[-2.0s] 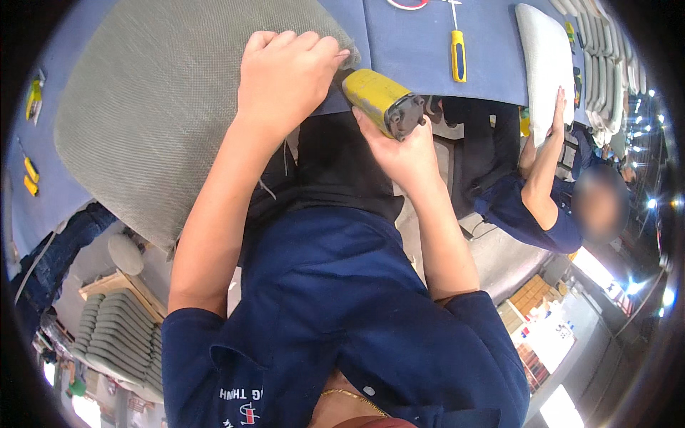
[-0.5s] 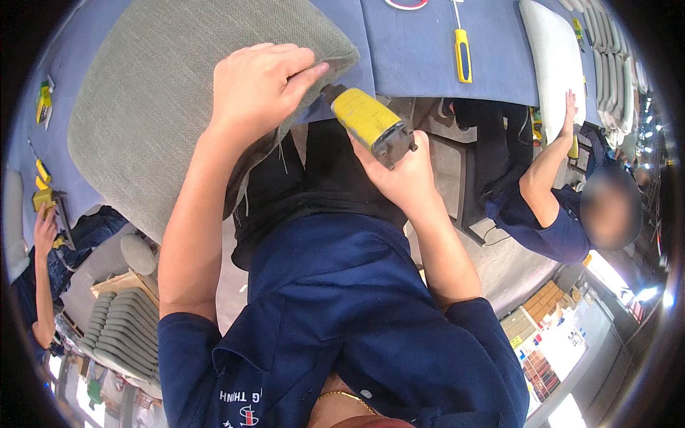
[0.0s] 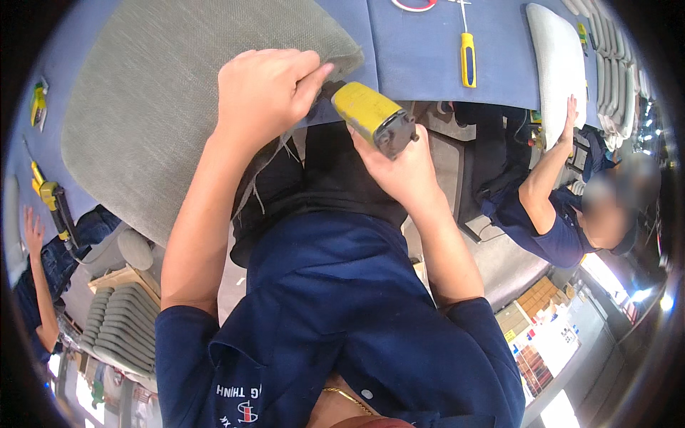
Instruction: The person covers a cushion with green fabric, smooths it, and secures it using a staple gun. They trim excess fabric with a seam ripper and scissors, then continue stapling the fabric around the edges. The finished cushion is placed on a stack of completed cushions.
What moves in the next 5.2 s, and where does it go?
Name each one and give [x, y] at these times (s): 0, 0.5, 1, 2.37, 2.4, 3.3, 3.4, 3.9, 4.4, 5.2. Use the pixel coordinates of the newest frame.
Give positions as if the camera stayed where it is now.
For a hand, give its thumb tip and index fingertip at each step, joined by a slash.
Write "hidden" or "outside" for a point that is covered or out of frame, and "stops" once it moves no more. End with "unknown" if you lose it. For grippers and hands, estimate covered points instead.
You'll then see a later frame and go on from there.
green fabric-covered cushion: [198, 94] [203, 91] [207, 84] [210, 72] [210, 73] [197, 93] [196, 98] [214, 38] [226, 20] outside
yellow staple gun: [371, 116] [374, 131] [374, 124] [354, 135] [356, 136] [416, 112] [414, 113] [416, 102] [408, 101] [416, 105]
left hand: [331, 69]/[299, 78] [329, 71]/[296, 81] [331, 77]/[299, 85] [320, 73]/[290, 81] [321, 74]/[291, 81] [122, 206]/[92, 189] [115, 218]/[84, 191] [288, 101]/[260, 68] [325, 50]/[287, 62] [253, 19]/[235, 66]
right hand: [353, 141]/[359, 123] [358, 158]/[364, 131] [358, 147]/[361, 129] [358, 161]/[357, 126] [358, 161]/[358, 126] [399, 123]/[403, 111] [398, 126]/[402, 114] [402, 112]/[402, 100] stops

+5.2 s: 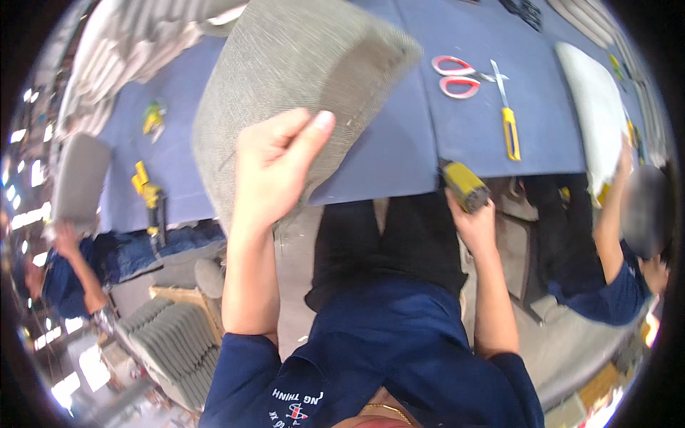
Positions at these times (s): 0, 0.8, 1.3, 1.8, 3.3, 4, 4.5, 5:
green fabric-covered cushion: [289, 96] [303, 118] [300, 120] [296, 127] [317, 112] [307, 118] [300, 134] [302, 129]
yellow staple gun: [463, 184] [455, 183] [423, 177] [424, 172] [448, 162] [457, 141] [448, 171] [423, 184]
left hand: [325, 123]/[316, 151] [383, 133]/[358, 144] [385, 133]/[362, 143] [388, 136]/[367, 145] [375, 128]/[349, 138] [376, 133]/[349, 141] [378, 152]/[358, 149] [377, 140]/[358, 145]
right hand: [449, 193]/[452, 185] [436, 196]/[440, 182] [413, 198]/[419, 179] [410, 194]/[416, 177] [441, 179]/[449, 166] [451, 153]/[465, 153] [433, 195]/[441, 189] [412, 210]/[415, 184]

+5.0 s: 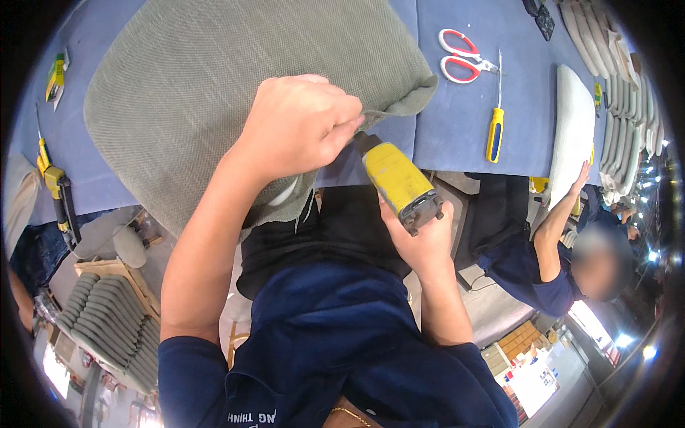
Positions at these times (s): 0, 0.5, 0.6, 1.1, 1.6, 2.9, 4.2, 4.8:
green fabric-covered cushion: [246, 91] [247, 91] [247, 94] [241, 107] [236, 105] [232, 106] [227, 100] [230, 110]
yellow staple gun: [398, 180] [398, 180] [395, 172] [401, 177] [400, 176] [392, 173] [385, 178] [380, 179]
left hand: [356, 121]/[328, 124] [357, 125]/[331, 127] [360, 123]/[334, 125] [347, 131]/[318, 127] [348, 121]/[320, 125] [342, 123]/[318, 128] [333, 137]/[312, 142] [326, 138]/[307, 137]
right hand: [380, 208]/[390, 179] [380, 206]/[385, 181] [376, 199]/[385, 174] [378, 198]/[383, 182] [378, 195]/[384, 178] [372, 197]/[374, 180] [365, 199]/[367, 185] [363, 200]/[363, 185]

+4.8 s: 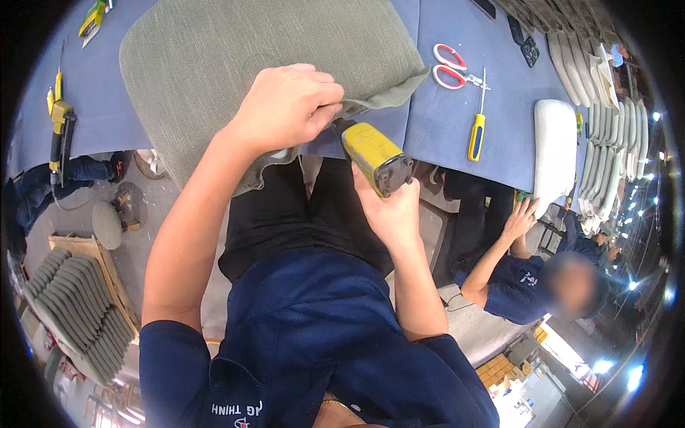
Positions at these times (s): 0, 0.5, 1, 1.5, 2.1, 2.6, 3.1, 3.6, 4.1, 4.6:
green fabric-covered cushion: [262, 70] [259, 74] [261, 68] [269, 63] [270, 65] [280, 54] [275, 63] [347, 39] [337, 38] outside
yellow staple gun: [375, 155] [368, 154] [363, 162] [359, 159] [349, 169] [380, 161] [444, 162] [436, 160] [435, 157] [431, 164]
left hand: [336, 108]/[320, 104] [336, 111]/[320, 109] [328, 111]/[311, 111] [325, 108]/[303, 111] [324, 109]/[303, 112] [276, 110]/[263, 113] [138, 137]/[152, 93] [354, 125]/[351, 73] [376, 110]/[356, 105] outside
right hand: [358, 173]/[359, 161] [349, 173]/[355, 163] [345, 182]/[353, 169] [341, 181]/[351, 162] [338, 190]/[345, 169] [367, 179]/[371, 169] [430, 168]/[429, 167] [424, 168]/[427, 164] [424, 169]/[428, 159] [422, 174]/[428, 164]

